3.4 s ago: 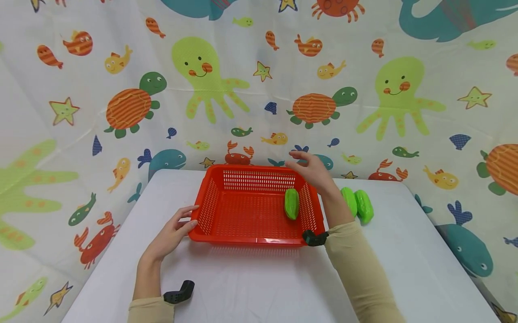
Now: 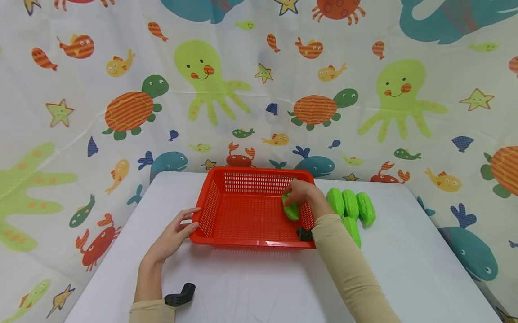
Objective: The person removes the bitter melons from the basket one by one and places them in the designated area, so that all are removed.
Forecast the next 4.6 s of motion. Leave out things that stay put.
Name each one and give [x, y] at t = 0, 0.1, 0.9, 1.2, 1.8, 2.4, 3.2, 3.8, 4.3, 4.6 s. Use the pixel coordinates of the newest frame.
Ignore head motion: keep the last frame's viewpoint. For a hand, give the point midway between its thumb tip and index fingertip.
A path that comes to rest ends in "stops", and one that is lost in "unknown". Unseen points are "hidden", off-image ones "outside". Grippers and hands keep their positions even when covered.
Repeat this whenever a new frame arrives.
green bitter melon: [291, 207] [291, 207] [289, 208] [289, 208] [289, 208] [290, 207] [285, 197] [291, 178] [309, 177] [324, 188]
right hand: [279, 201] [279, 202] [278, 205] [278, 205] [277, 205] [277, 206] [274, 193] [282, 172] [302, 171] [317, 182]

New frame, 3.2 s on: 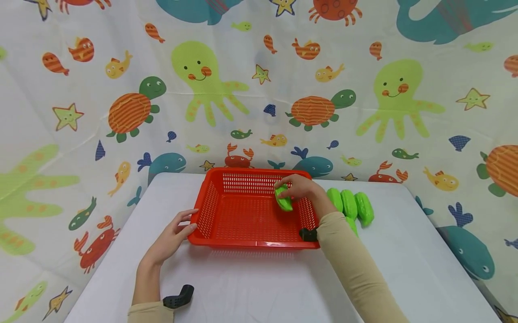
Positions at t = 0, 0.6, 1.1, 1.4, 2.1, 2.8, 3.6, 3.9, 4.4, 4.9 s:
green bitter melon: [283, 198] [289, 179] [307, 178] [322, 189] [353, 219] [369, 230] [367, 241] stops
right hand: [272, 194] [280, 173] [300, 171] [314, 183] [348, 209] [361, 222] [358, 234] [358, 236] [361, 230] [363, 225]

